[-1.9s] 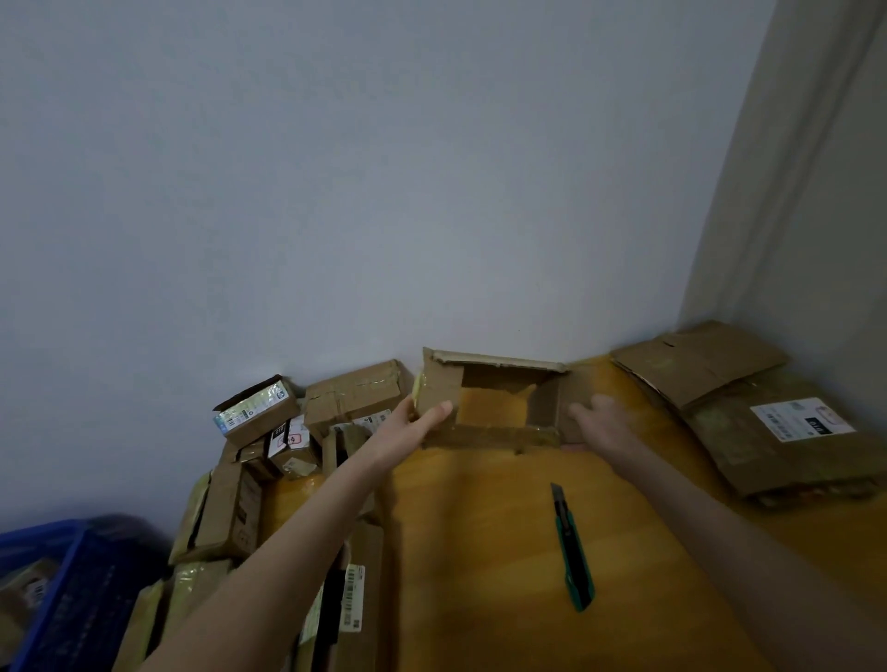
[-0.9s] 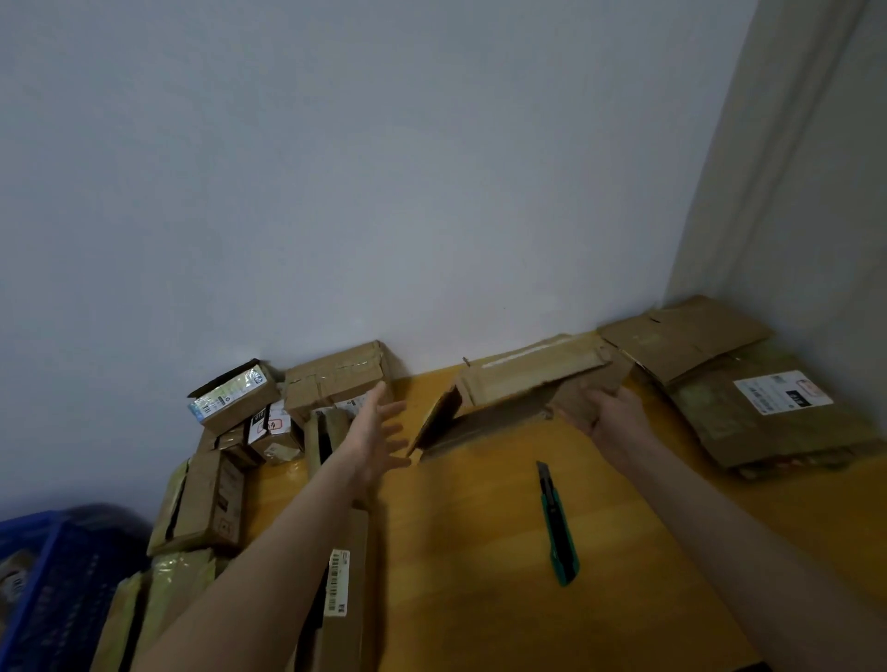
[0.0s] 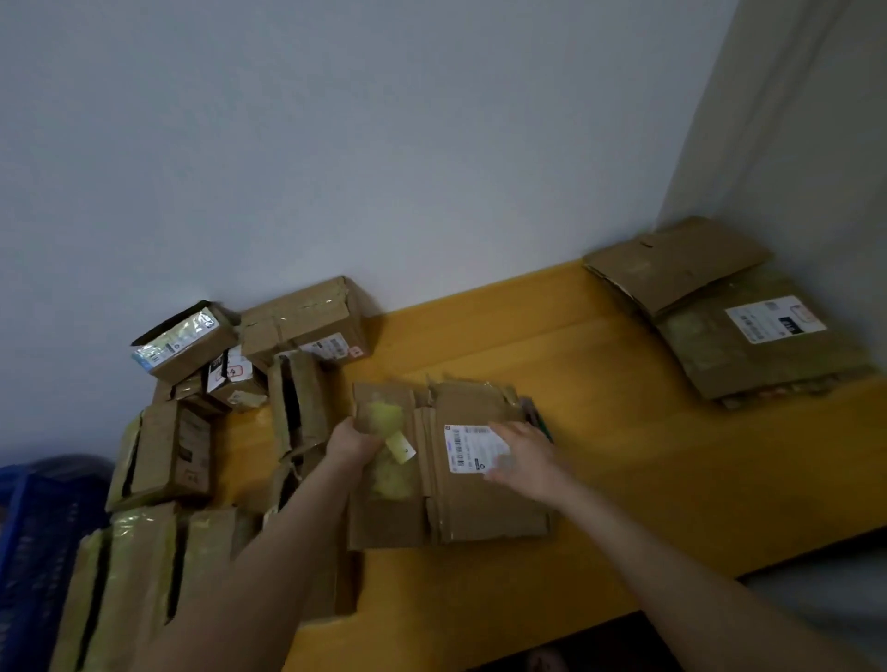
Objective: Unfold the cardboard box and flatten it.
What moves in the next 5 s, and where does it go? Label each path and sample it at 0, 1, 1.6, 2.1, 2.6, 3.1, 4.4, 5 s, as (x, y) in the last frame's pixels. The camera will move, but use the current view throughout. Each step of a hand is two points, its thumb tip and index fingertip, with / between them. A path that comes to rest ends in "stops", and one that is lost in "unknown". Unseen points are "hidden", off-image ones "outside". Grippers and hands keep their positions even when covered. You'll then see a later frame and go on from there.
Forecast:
cardboard box with yellow tape patch and white label: (446, 463) (468, 465) (469, 465) (472, 467) (471, 466) (484, 408) (683, 313) (730, 306)
left hand: (387, 439)/(369, 430) (459, 445)/(440, 410) (462, 481)/(445, 444) (462, 490)/(443, 453) (414, 474)/(382, 463) (384, 408)/(373, 395) (644, 312)/(617, 319) (702, 333)/(665, 293)
right hand: (482, 470)/(491, 417) (462, 441)/(462, 405) (461, 439)/(461, 405) (477, 496)/(480, 461) (507, 465)/(536, 417) (554, 394)/(573, 371) (723, 292)/(749, 266) (712, 320)/(714, 292)

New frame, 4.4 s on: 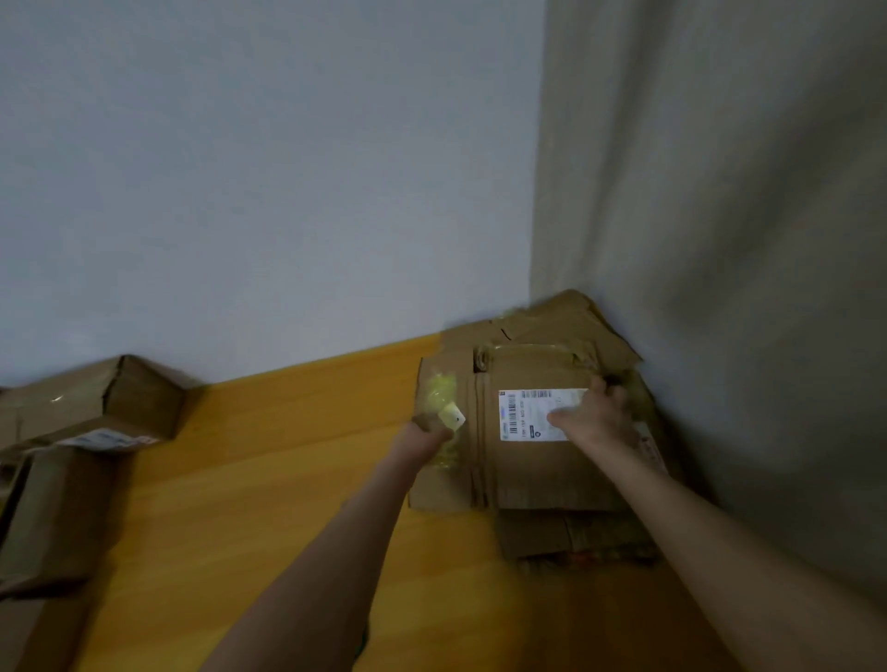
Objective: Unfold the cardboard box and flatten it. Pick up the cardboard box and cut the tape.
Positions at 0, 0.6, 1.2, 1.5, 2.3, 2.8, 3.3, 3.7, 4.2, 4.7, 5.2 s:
cardboard box with yellow tape patch and white label: (516, 427) (571, 424) (554, 420) stops
long taped cardboard box with barcode labels: (35, 637) (35, 637) (35, 637) (35, 637) (35, 637) outside (122, 584) (175, 594) (201, 577) (126, 611) (107, 588)
green utility knife: (353, 586) (353, 586) (353, 586) (353, 586) (353, 586) (353, 586) (353, 586) (353, 586) (352, 583) (302, 591) (230, 605)
left hand: (450, 433)/(433, 430) (514, 465)/(490, 404) (372, 471)/(353, 413) (208, 520)/(194, 460) outside outside outside/(28, 546) (91, 631)/(108, 584) (205, 641)/(165, 534) outside/(118, 560) (88, 653)/(86, 540)
right hand: (551, 414)/(593, 380) (533, 448)/(550, 407) (393, 439)/(403, 396) (234, 484)/(249, 438) (11, 608)/(73, 555) (46, 589)/(91, 609) (91, 563)/(138, 563) (136, 651)/(141, 646) (276, 613)/(305, 570) (272, 620)/(301, 589) (188, 599)/(199, 603)

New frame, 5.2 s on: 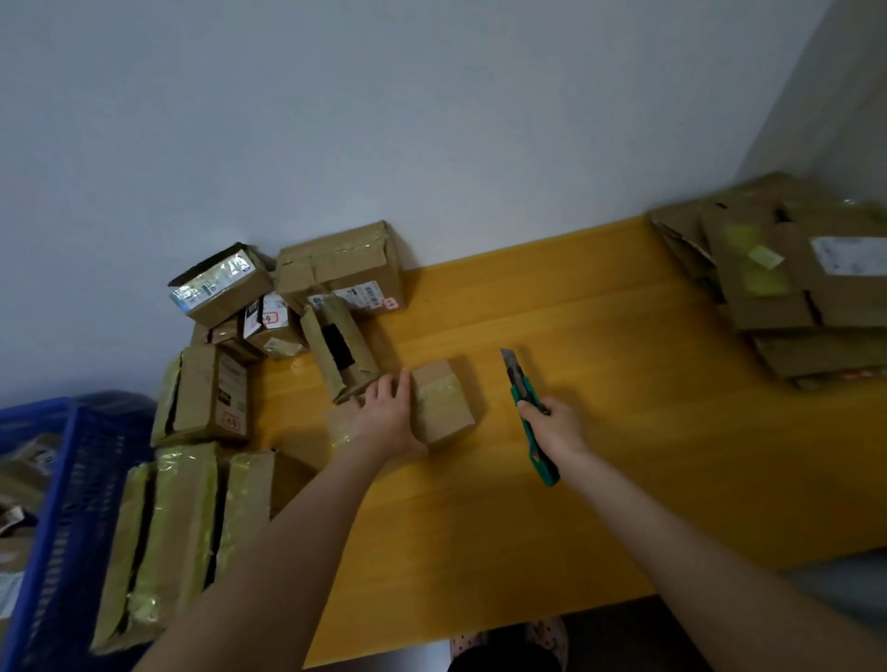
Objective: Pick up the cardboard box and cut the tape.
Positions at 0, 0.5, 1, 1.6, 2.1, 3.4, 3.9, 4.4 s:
long taped cardboard box with barcode labels: (403, 414) (419, 424) (421, 420) (421, 423) (423, 424) (467, 441) (470, 429) (462, 411)
green utility knife: (531, 418) (533, 449) (540, 447) (537, 462) (539, 474) (509, 429) (511, 410) (518, 428)
left hand: (430, 447)/(404, 363) (436, 467)/(436, 376) (434, 466)/(437, 375) (435, 469)/(437, 376) (436, 469)/(441, 378) (450, 422)/(432, 429) (449, 419)/(436, 420) (443, 411)/(433, 396)
right hand: (519, 400)/(521, 408) (519, 442)/(530, 420) (524, 443)/(530, 414) (520, 452)/(523, 431) (522, 467)/(525, 441) (496, 418)/(515, 419) (502, 400)/(511, 397) (501, 415)/(516, 404)

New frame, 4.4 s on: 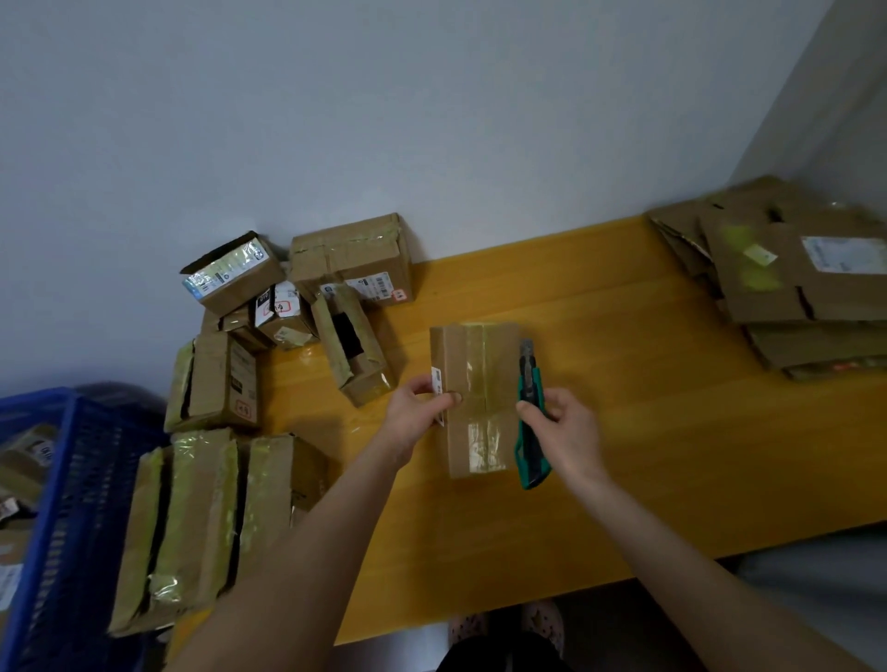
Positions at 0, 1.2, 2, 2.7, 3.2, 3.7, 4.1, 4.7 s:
long taped cardboard box with barcode labels: (477, 398) (474, 389) (484, 388) (481, 399) (484, 398) (475, 411) (456, 415) (456, 413)
green utility knife: (531, 414) (520, 404) (527, 445) (557, 412) (561, 423) (572, 427) (568, 450) (562, 459)
left hand: (460, 397)/(449, 383) (457, 391)/(442, 373) (461, 383)/(454, 369) (471, 405)/(470, 422) (490, 442)/(525, 356) (492, 462)/(497, 365) (480, 464)/(476, 369) (480, 459)/(476, 367)
right hand: (518, 400)/(531, 391) (513, 410)/(518, 379) (518, 439)/(523, 405) (559, 409)/(563, 407) (561, 420)/(569, 418) (570, 415)/(579, 408) (566, 454)/(570, 422) (556, 455)/(561, 422)

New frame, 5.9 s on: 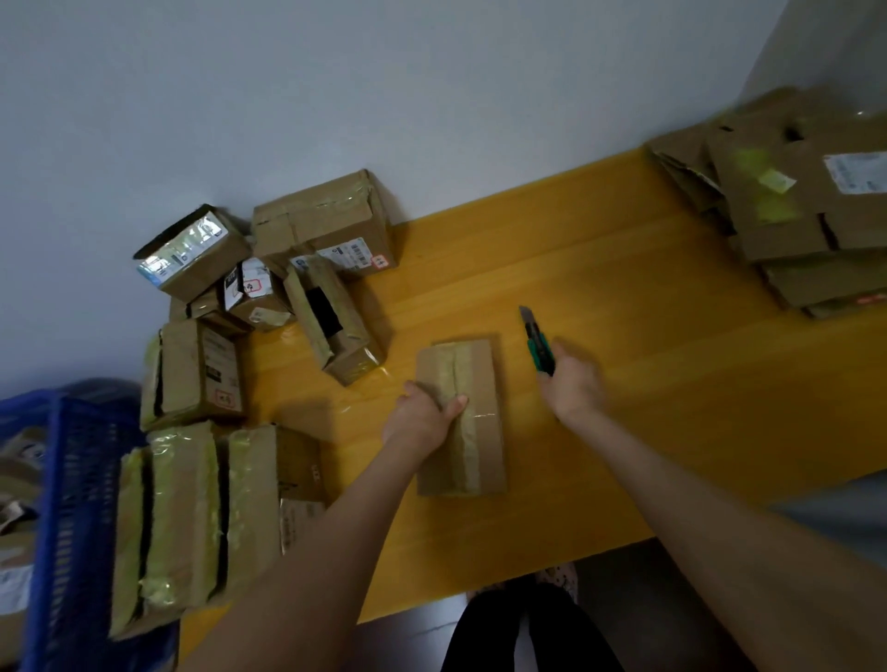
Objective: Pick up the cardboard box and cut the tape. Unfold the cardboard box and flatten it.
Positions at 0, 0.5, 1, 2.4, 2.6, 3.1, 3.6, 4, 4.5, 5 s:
long taped cardboard box with barcode labels: (460, 417) (465, 415) (466, 416) (488, 321) (451, 310) (436, 282) (451, 286) (492, 318) (479, 315) (488, 266)
green utility knife: (545, 363) (561, 372) stops
left hand: (462, 395)/(408, 386) (475, 403)/(406, 368) (446, 395)/(432, 399) (473, 251)/(445, 279) (416, 229)/(413, 233) (381, 289)/(327, 257) (336, 248)/(372, 275) (447, 399)/(389, 208) (438, 385)/(366, 203) (416, 376)/(370, 226)
right hand: (543, 370)/(553, 343) (473, 410)/(499, 422) (483, 412)/(501, 418) (513, 275)/(552, 174) (531, 244)/(532, 246) (542, 269)/(538, 285) (576, 294)/(566, 241) (613, 249)/(609, 233) (553, 350)/(568, 281) (582, 271)/(578, 272)

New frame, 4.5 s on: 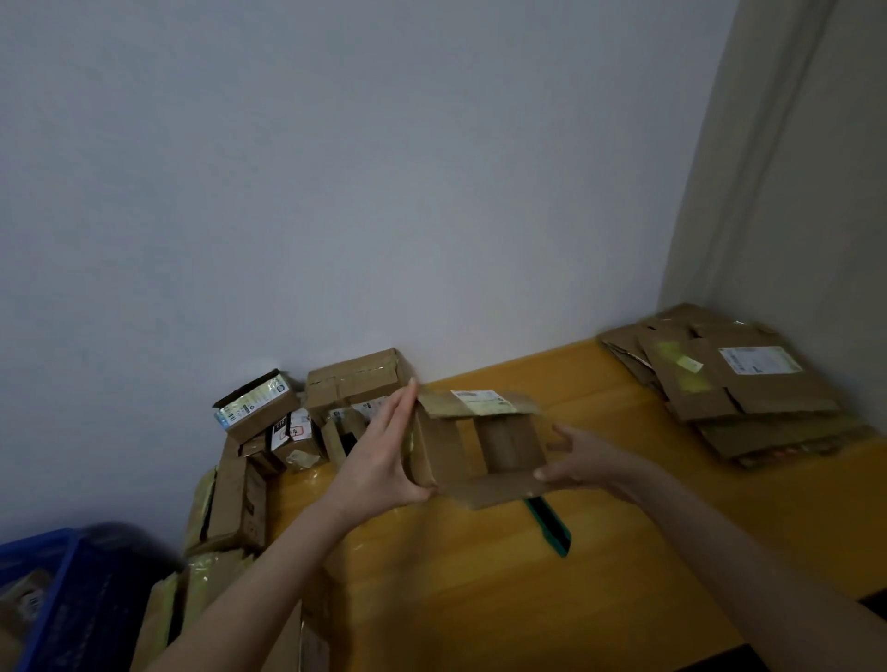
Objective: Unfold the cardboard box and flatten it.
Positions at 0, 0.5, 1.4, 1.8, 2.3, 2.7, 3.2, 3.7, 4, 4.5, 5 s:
long taped cardboard box with barcode labels: (478, 448) (484, 415) (485, 429) (447, 491) (464, 532) (467, 538) (470, 543) (471, 543) (471, 541) (503, 513) (680, 413)
left hand: (451, 493)/(414, 375) (435, 489)/(409, 387) (391, 438)/(407, 456) (370, 491)/(361, 485) (400, 524)/(387, 519) (453, 524)/(444, 486) (460, 539)/(448, 506) (462, 540)/(449, 506) (419, 561)/(383, 530) (429, 501)/(420, 512) (587, 413)/(580, 407)
right hand: (531, 477)/(541, 430) (548, 421)/(546, 422) (537, 434)/(538, 423) (566, 461)/(566, 427) (499, 557)/(488, 509) (464, 532)/(460, 492) (463, 542)/(461, 505) (463, 537)/(459, 502) (514, 558)/(533, 507) (558, 498)/(593, 452) (747, 402)/(800, 371)

